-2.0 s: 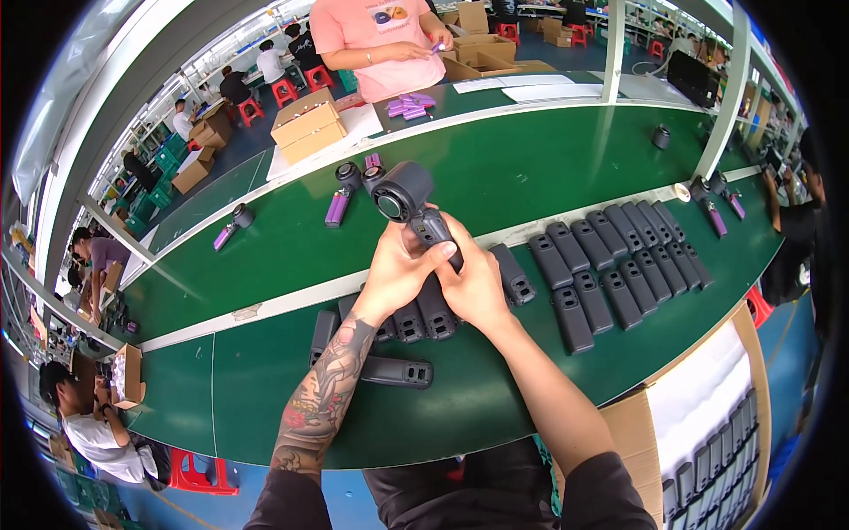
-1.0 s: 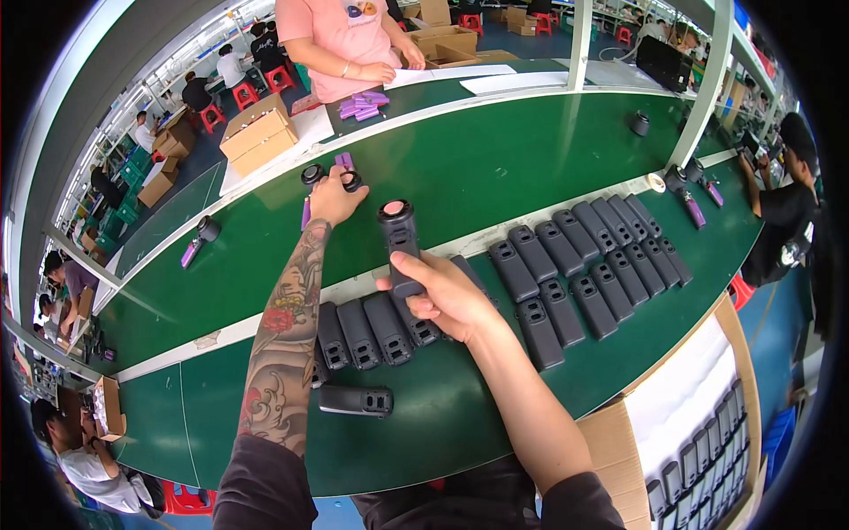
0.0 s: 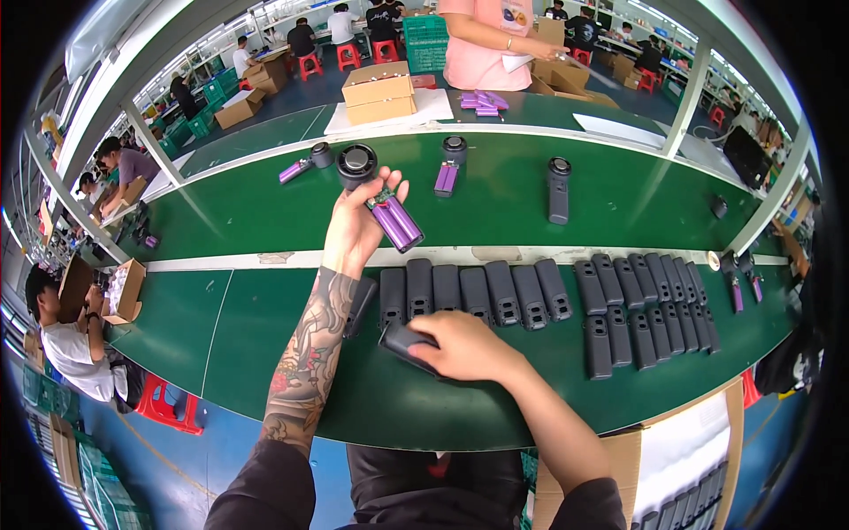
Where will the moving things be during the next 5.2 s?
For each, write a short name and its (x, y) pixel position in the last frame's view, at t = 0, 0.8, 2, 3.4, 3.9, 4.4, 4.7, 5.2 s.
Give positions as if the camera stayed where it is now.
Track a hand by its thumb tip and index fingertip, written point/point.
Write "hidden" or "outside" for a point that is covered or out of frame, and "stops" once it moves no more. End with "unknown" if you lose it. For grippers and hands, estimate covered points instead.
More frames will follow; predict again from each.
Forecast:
dark grey handheld fan: (378, 199) (426, 223) (440, 222) (549, 210) (518, 212) (498, 233) (454, 234) (455, 232)
dark grey handheld fan: (451, 166) (451, 166) (451, 166) (517, 160) (377, 178) (308, 246) (313, 253) (303, 262)
dark grey plastic handle cover: (411, 348) (483, 246) (462, 248) (528, 238) (509, 238) (506, 256) (484, 251) (468, 252)
left hand: (369, 177)/(376, 167) (426, 212)/(441, 191) (460, 240)/(455, 185) (512, 188)/(495, 180) (382, 200)/(385, 189) (316, 258)/(314, 253) (316, 265)/(305, 255) (393, 264)/(388, 233)
right hand: (421, 349)/(421, 337) (489, 258)/(486, 229) (460, 272)/(473, 233) (510, 243)/(517, 233) (497, 250)/(504, 229) (515, 244)/(489, 233) (481, 263)/(488, 228) (464, 275)/(472, 231)

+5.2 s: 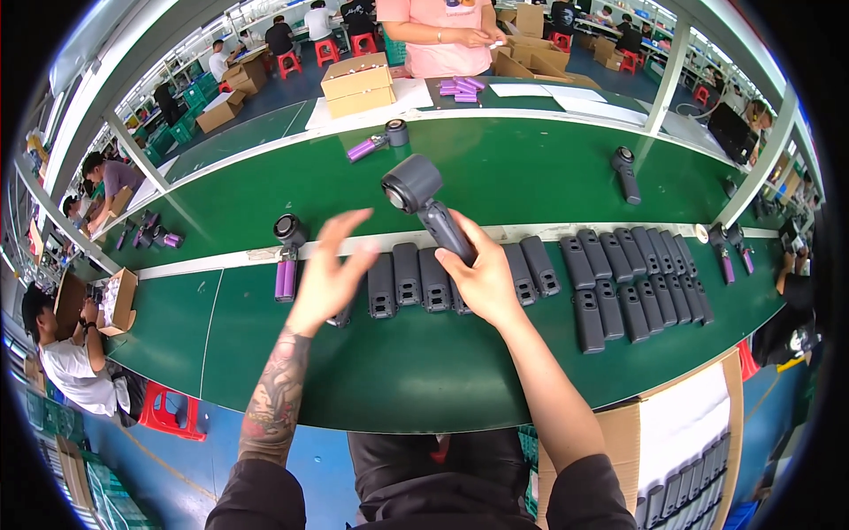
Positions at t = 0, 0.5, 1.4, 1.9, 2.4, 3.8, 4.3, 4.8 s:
dark grey handheld fan: (431, 209) (415, 213) (477, 208) (525, 152) stops
dark grey handheld fan: (287, 256) (287, 256) (286, 246) (277, 239) (262, 247) (278, 241) (270, 235) (339, 198)
dark grey plastic handle cover: (448, 233) (430, 241) hidden hidden hidden hidden hidden hidden
dark grey plastic handle cover: (341, 313) (341, 313) (341, 313) (341, 313) (318, 283) (338, 253) (348, 243) hidden
left hand: (375, 250)/(369, 221) (442, 256)/(431, 212) (289, 247)/(270, 231) (304, 250)/(285, 243) (283, 233)/(295, 234) (338, 251)/(336, 225) (319, 239)/(332, 232) (333, 253)/(347, 252)
right hand: (447, 256)/(451, 212) (435, 272)/(430, 224) (501, 217)/(475, 213) (441, 229)/(424, 212) (340, 297)/(319, 273) (348, 279)/(341, 227) (353, 245)/(343, 230) (398, 187)/(397, 194)

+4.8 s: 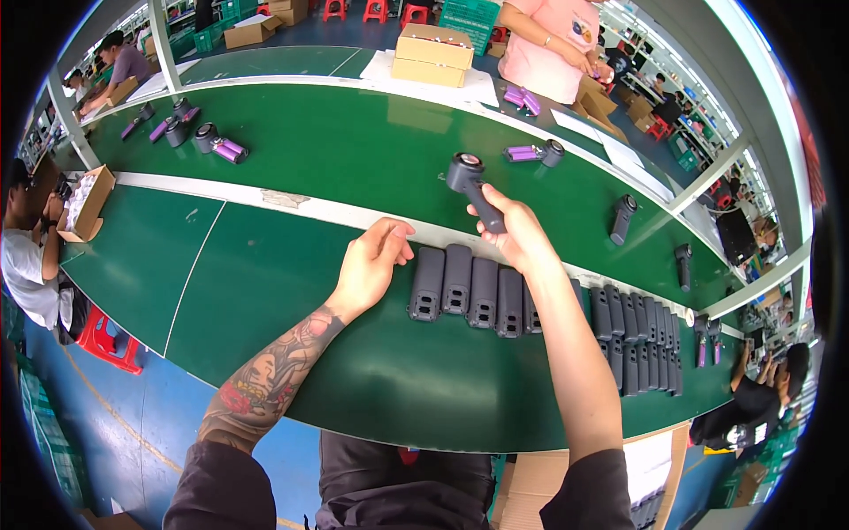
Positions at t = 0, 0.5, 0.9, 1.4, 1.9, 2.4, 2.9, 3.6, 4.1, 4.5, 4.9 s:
dark grey handheld fan: (475, 192) (580, 205) stops
dark grey handheld fan: (535, 154) (535, 154) (541, 154) (363, 158) (305, 218) (277, 211) (327, 220) (300, 223) (312, 226) (327, 212) (419, 183)
dark grey plastic handle cover: (426, 282) (426, 282) (426, 282) (426, 282) (426, 282) (385, 275) (425, 247) (401, 247) (404, 255) (408, 243) hidden
left hand: (399, 233)/(411, 236) (409, 254)/(417, 255) (404, 252)/(413, 256) (401, 223)/(426, 236) (361, 201)/(374, 197) (346, 196)/(356, 193) (375, 213)/(397, 207) (395, 241)/(406, 212) (406, 263)/(407, 222) (382, 241)/(379, 213) (333, 178)/(319, 155)
right hand: (488, 190)/(476, 194) (535, 173)/(526, 146) (557, 188)/(545, 171) (499, 228)/(478, 202) (457, 262)/(429, 238) (411, 290)/(385, 263) (418, 264)/(428, 226) (399, 270)/(415, 217) (397, 280)/(409, 219) (395, 267)/(405, 225) (459, 214)/(454, 199)

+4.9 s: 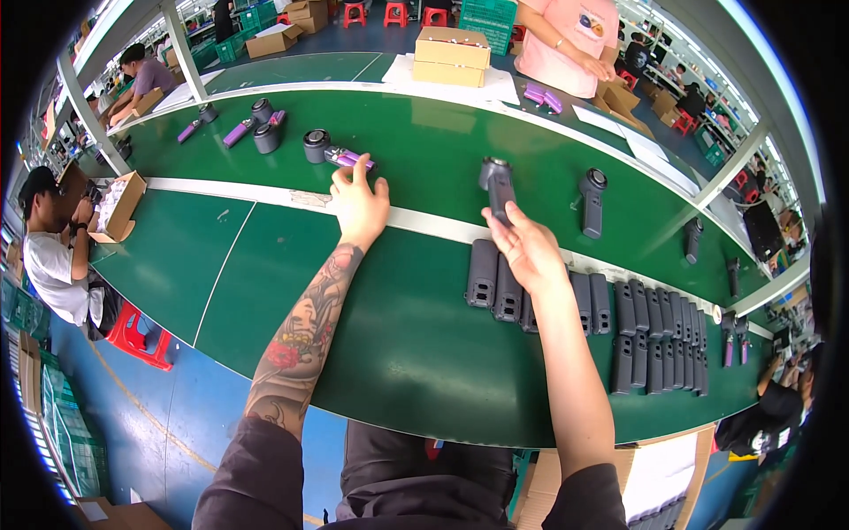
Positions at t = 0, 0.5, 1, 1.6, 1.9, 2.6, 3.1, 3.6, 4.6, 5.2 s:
dark grey handheld fan: (499, 192) (625, 201) stops
dark grey handheld fan: (334, 151) (344, 154) (402, 197) (463, 217) (461, 218) (461, 222) (467, 232) (458, 232) (534, 164) (534, 164)
dark grey handheld fan: (268, 135) (268, 135) (268, 135) (268, 135) (268, 135) (268, 135) (268, 135) (268, 135) (336, 134) (383, 154)
dark grey plastic handle cover: (482, 273) (454, 277) (461, 245) (467, 249) (461, 248) (467, 252) (481, 260) (479, 257) hidden hidden
dark grey plastic handle cover: (508, 289) hidden hidden hidden hidden hidden hidden hidden (429, 292) (411, 274)
left hand: (385, 182)/(371, 160) (368, 170)/(353, 156) (410, 206)/(412, 197) (449, 231)/(465, 214) (458, 246)/(463, 216) (470, 263)/(467, 235) (425, 224)/(440, 238) (430, 229)/(441, 242) (354, 146)/(315, 140) (366, 146)/(365, 149)
right hand: (509, 216)/(503, 203) (477, 279)/(450, 257) (452, 272)/(461, 236) (460, 270)/(472, 228) (451, 270)/(474, 220) (456, 275)/(469, 227) (494, 253)/(464, 248) (487, 235)/(465, 237) (452, 304)/(437, 272) (415, 292)/(413, 256)

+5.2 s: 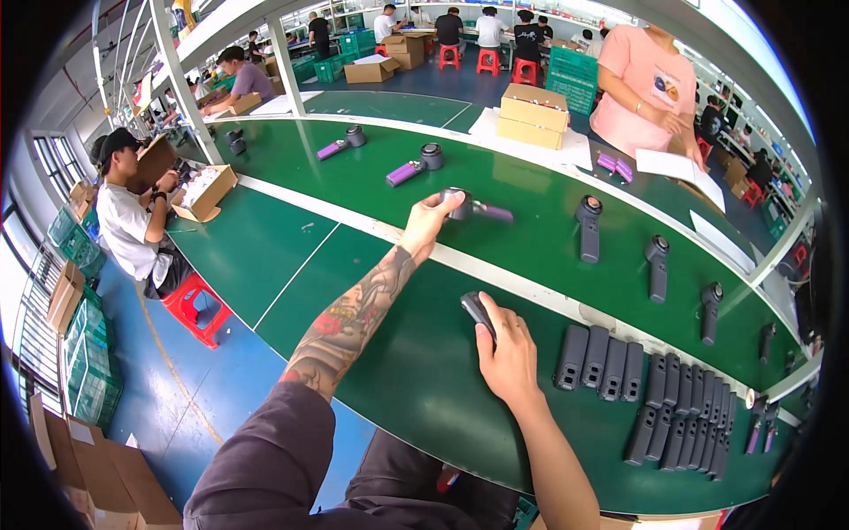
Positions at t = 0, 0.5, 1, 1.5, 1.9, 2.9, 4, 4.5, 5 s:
dark grey handheld fan: (475, 208) (487, 273) (483, 285) (500, 289) (482, 283) (500, 274) (619, 237) stops
dark grey handheld fan: (414, 166) (414, 166) (414, 166) (414, 166) (414, 166) (414, 166) (487, 182) (507, 205) (493, 255)
dark grey plastic handle cover: (479, 315) (503, 303) (498, 313) (525, 309) (523, 297) (533, 302) hidden hidden hidden
dark grey plastic handle cover: hidden hidden hidden hidden hidden hidden (544, 350) (487, 323) (538, 287)
left hand: (458, 194)/(455, 196) (447, 228)/(485, 238) (497, 286)/(504, 256) (521, 317)/(527, 288) (534, 308)/(530, 288) (496, 276)/(505, 290) (472, 203)/(461, 184) (493, 224)/(499, 225) (492, 248)/(505, 252)
right hand: (480, 332)/(485, 301) (497, 319)/(511, 289) (491, 323)/(507, 287) (509, 326)/(522, 289) (514, 317)/(525, 284) (527, 310)/(529, 283) (561, 341)/(545, 325) (506, 335)/(506, 310) (531, 309)/(539, 289)

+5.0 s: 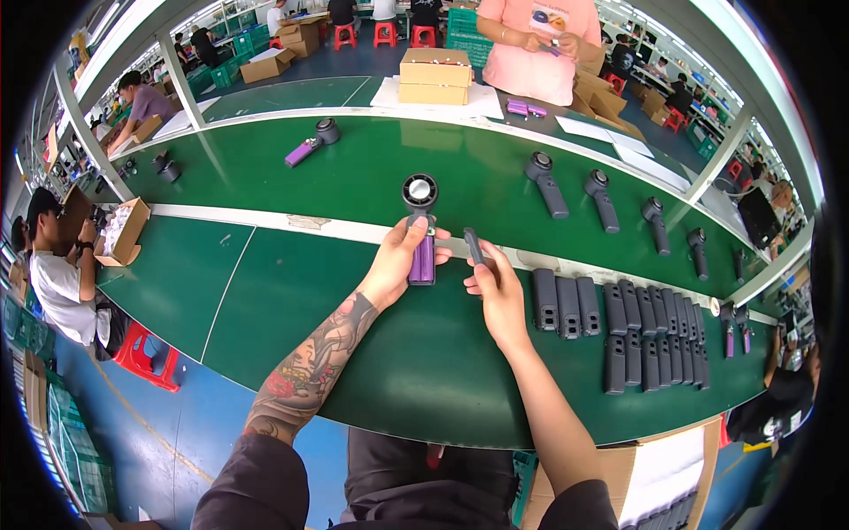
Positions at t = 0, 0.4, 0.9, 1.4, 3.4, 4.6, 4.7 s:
dark grey handheld fan: (421, 228) (452, 235) (463, 240) (470, 245) (529, 184) (635, 213) (635, 213)
dark grey handheld fan with purple batteries: (313, 142) (313, 142) (313, 142) (313, 142) (313, 142) (410, 150) (436, 160)
dark grey plastic handle cover: (475, 249) (463, 260) (459, 263) (465, 268) hidden hidden hidden
dark grey plastic handle cover: (545, 299) (545, 299) (545, 299) (545, 299) (545, 299) (436, 272) (454, 261)
left hand: (419, 220)/(433, 221) (443, 236)/(458, 229) (459, 257)/(465, 237) (472, 280)/(473, 240) unknown
right hand: (472, 271)/(476, 250) (461, 278)/(472, 244) (452, 287)/(470, 244) (459, 293)/(473, 241) (537, 215)/(537, 211) (447, 287)/(449, 257) (460, 279)/(464, 250)

